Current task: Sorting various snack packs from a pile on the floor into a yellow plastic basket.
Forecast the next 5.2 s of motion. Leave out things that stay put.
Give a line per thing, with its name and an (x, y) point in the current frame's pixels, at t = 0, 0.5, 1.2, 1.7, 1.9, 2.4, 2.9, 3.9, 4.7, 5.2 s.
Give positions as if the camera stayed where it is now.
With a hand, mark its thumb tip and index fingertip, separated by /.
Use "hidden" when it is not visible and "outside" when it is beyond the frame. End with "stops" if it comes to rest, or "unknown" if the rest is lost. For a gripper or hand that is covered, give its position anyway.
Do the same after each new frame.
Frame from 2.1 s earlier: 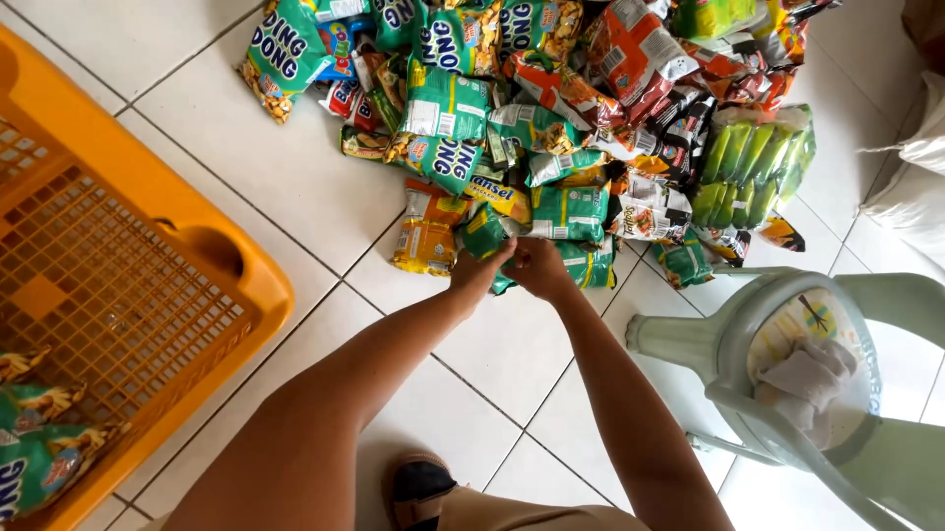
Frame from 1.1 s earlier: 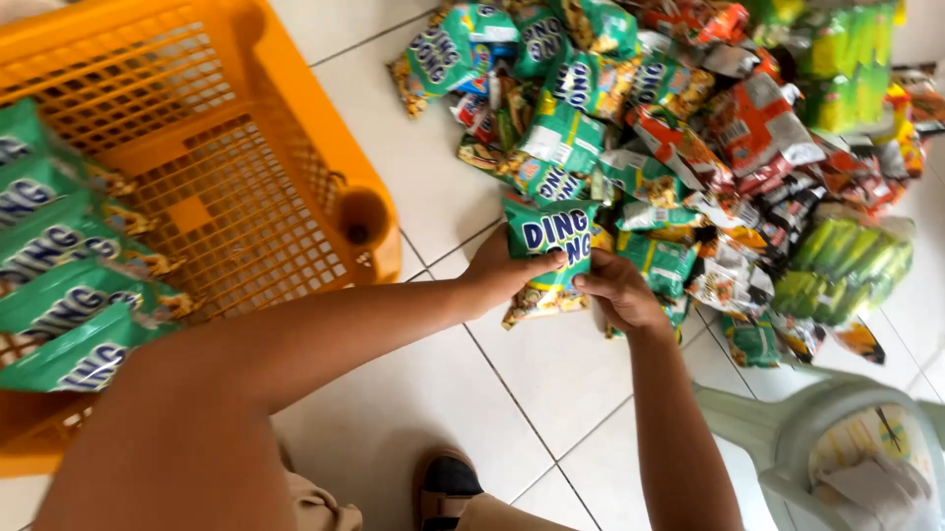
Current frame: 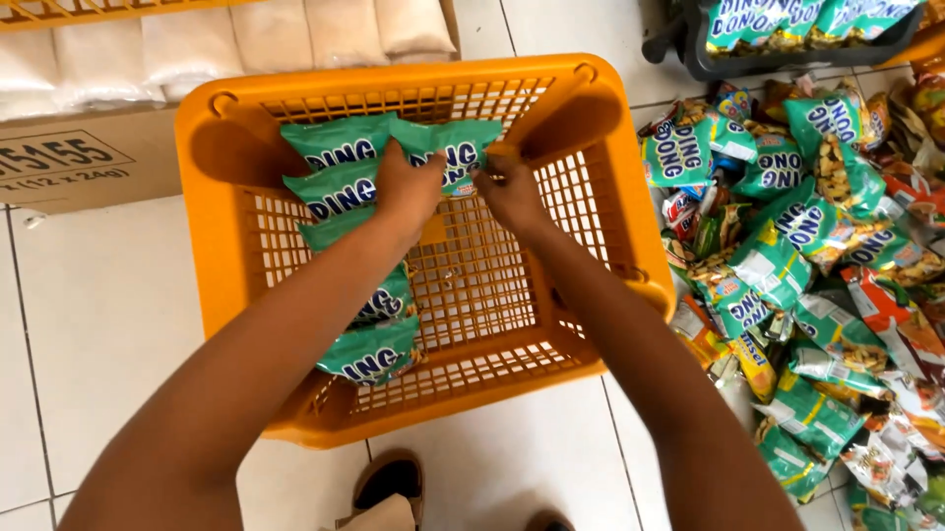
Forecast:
green Ding Dong snack pack: (444, 156) (431, 143) (430, 120) stops
green Ding Dong snack pack: (790, 460) (790, 460) (790, 460) (790, 460) (754, 443) (762, 442) (734, 443) (764, 449) (473, 167) (455, 152)
left hand: (443, 149)/(427, 143) (450, 156)/(384, 151) (582, 174)/(528, 125) (737, 448)/(732, 406) (706, 446)/(690, 419) (676, 433)/(666, 417) (754, 426)/(729, 411) (762, 454)/(762, 401) (457, 172)/(443, 139) (440, 173)/(452, 153)
right hand: (472, 174)/(471, 164) (449, 167)/(454, 159) (596, 214)/(604, 172) (838, 424)/(834, 421) (763, 462)/(784, 443) (740, 460)/(770, 430) (766, 463)/(748, 434) (777, 463)/(791, 423) (489, 192)/(492, 165) (455, 185)/(460, 170)

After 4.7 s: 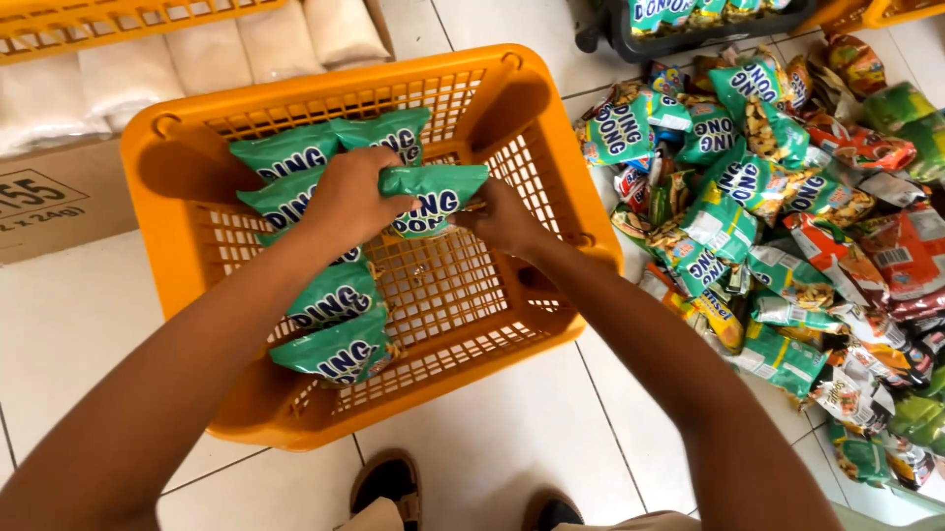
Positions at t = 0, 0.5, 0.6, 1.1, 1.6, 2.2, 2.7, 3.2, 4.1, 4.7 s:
green Ding Dong snack pack: (431, 199) (413, 186) (411, 192) (352, 153) stops
green Ding Dong snack pack: (780, 358) (780, 358) (780, 358) (780, 358) (763, 349) (690, 366) (692, 362) (697, 339) (380, 213) (378, 215)
left hand: (415, 209)/(398, 178) (400, 209)/(409, 188) (405, 207)/(411, 182) (554, 191)/(551, 153) (700, 317)/(690, 302) (645, 353)/(637, 357) (704, 349)/(693, 336) (718, 327)/(703, 310) (353, 215)/(338, 197) (339, 218)/(332, 207)
right hand: (450, 221)/(451, 194) (417, 216)/(421, 201) (414, 218)/(421, 206) (513, 239)/(518, 207) (726, 321)/(742, 301) (703, 376)/(717, 361) (736, 386)/(692, 364) (715, 370)/(708, 331) (394, 231)/(399, 206) (386, 230)/(389, 209)

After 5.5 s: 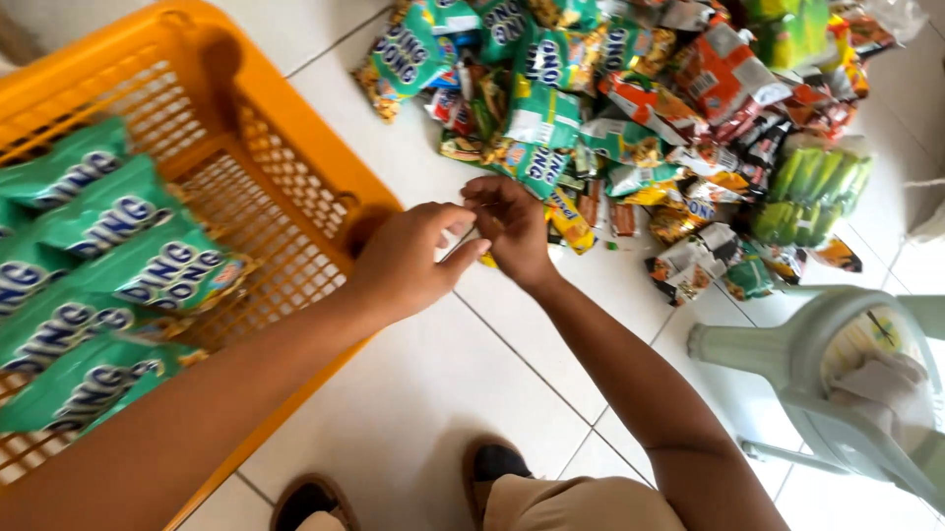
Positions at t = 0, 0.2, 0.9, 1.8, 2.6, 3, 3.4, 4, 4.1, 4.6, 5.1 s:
green Ding Dong snack pack: (532, 165) (532, 165) (544, 171) (501, 198) (193, 283) (194, 286) (203, 282) stops
green Ding Dong snack pack: (543, 115) (543, 115) (543, 115) (543, 115) (543, 115) (543, 115) (543, 115) (543, 115) (543, 115) (508, 121) (542, 120)
left hand: (485, 249)/(471, 227) (542, 221)/(541, 201) (539, 180)/(538, 141) (505, 211)/(475, 146) (163, 302)/(138, 279) (169, 317)/(143, 297) (160, 320)/(113, 296) (520, 228)/(514, 202) (529, 214)/(526, 186) (509, 164)/(523, 114) (526, 141)/(523, 113)
right hand: (471, 216)/(467, 191) (535, 190)/(536, 177) (549, 196)/(547, 191) (533, 215)/(528, 184) (229, 278)/(220, 246) (223, 283)/(220, 258) (255, 298)/(254, 277) (536, 164)/(528, 160) (546, 169)/(543, 163) (537, 163)/(536, 157) (572, 135)/(552, 136)

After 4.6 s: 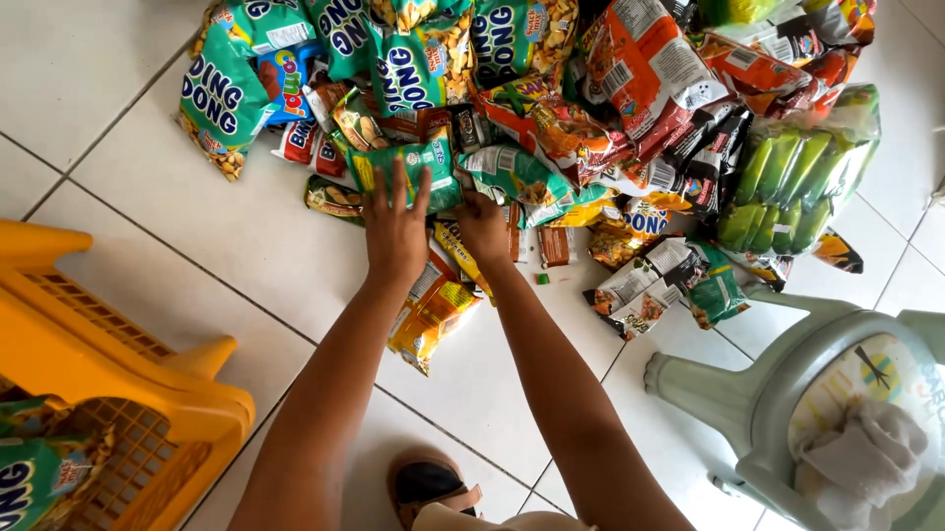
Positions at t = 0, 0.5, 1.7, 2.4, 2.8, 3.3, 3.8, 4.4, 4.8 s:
green Ding Dong snack pack: (406, 174) (435, 187) outside outside outside outside outside stops
green Ding Dong snack pack: (512, 174) (512, 174) (512, 174) (512, 174) (512, 174) (512, 174) (512, 174) (499, 193) (504, 206)
left hand: (419, 224)/(422, 165) (422, 211)/(409, 179) outside outside outside outside outside (500, 237)/(508, 229) (433, 227)/(458, 225)
right hand: (460, 206)/(460, 197) (485, 189)/(463, 186) outside/(226, 516) outside outside outside (213, 504)/(183, 469) (513, 245)/(528, 213) (551, 243)/(545, 245)

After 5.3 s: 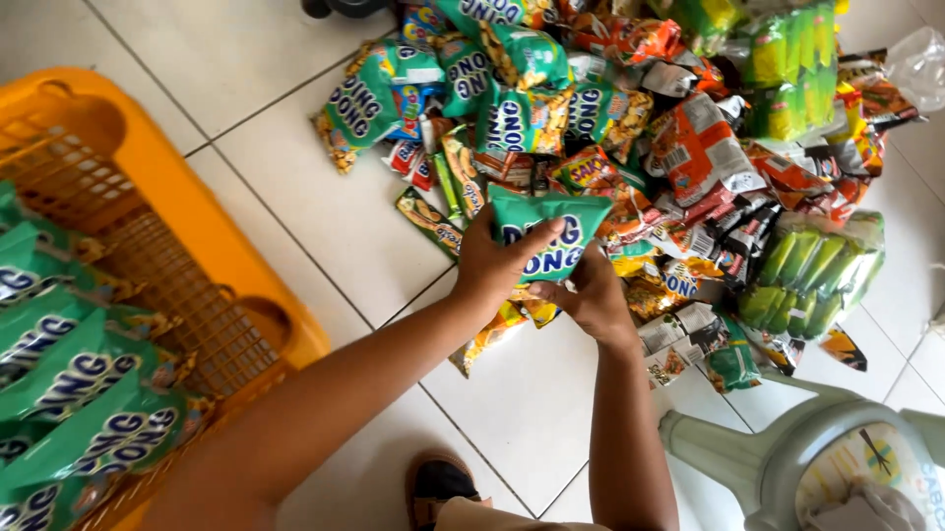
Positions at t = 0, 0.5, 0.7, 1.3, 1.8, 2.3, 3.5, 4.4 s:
green Ding Dong snack pack: (543, 239) (157, 212) outside (76, 148) (116, 165) (158, 169) (120, 161) (120, 161)
green Ding Dong snack pack: (354, 109) (354, 109) (354, 109) (354, 109) (354, 109) (354, 109) (354, 109) (398, 84)
left hand: (556, 223)/(538, 210) (162, 267)/(134, 195) outside (94, 184)/(7, 139) (99, 185)/(25, 150) (112, 196)/(116, 189) (418, 166)/(405, 149) (410, 80)/(392, 75)
right hand: (535, 288)/(553, 245) (260, 262)/(256, 202) (80, 236)/(71, 146) (152, 169)/(155, 133) (173, 177)/(184, 155) (185, 163)/(196, 173) (429, 157)/(431, 159) (424, 109)/(427, 107)

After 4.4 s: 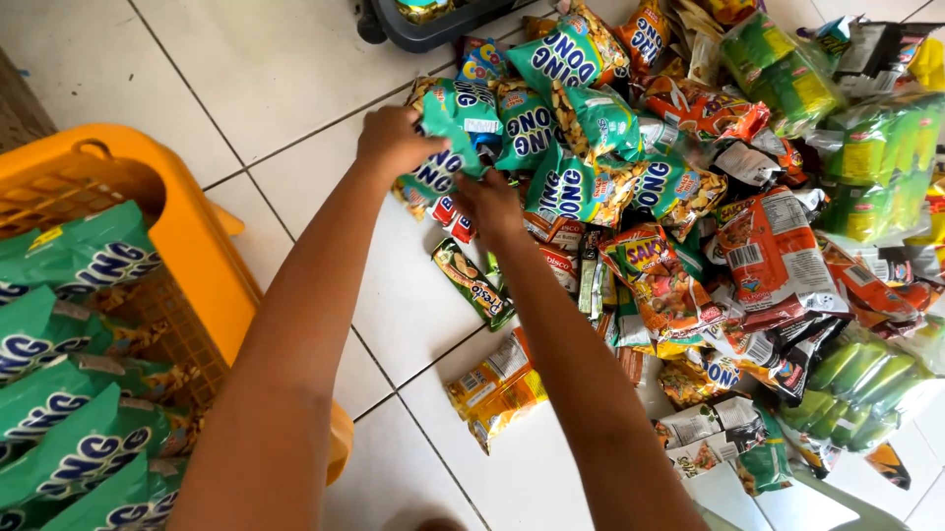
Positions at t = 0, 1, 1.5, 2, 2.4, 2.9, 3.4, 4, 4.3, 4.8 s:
green Ding Dong snack pack: (436, 155) outside (152, 335) (186, 319) (209, 308) (212, 347) stops
green Ding Dong snack pack: (644, 327) hidden hidden hidden hidden hidden hidden (721, 356) (698, 353) (673, 346)
left hand: (448, 146)/(427, 136) (1, 397)/outside (154, 337)/(111, 307) (175, 333)/(149, 306) (192, 312)/(157, 295) (222, 331)/(180, 289) (650, 409)/(640, 357) (616, 385)/(606, 363) (615, 379)/(611, 362) (599, 368)/(591, 349)
right hand: (459, 176)/(463, 173) (107, 387)/(100, 349) (222, 303)/(192, 266) (253, 289)/(224, 263) (258, 281)/(228, 259) (366, 336)/(357, 278) (699, 348)/(701, 344) (659, 360)/(665, 321) (660, 360)/(652, 336) (658, 354)/(657, 326)

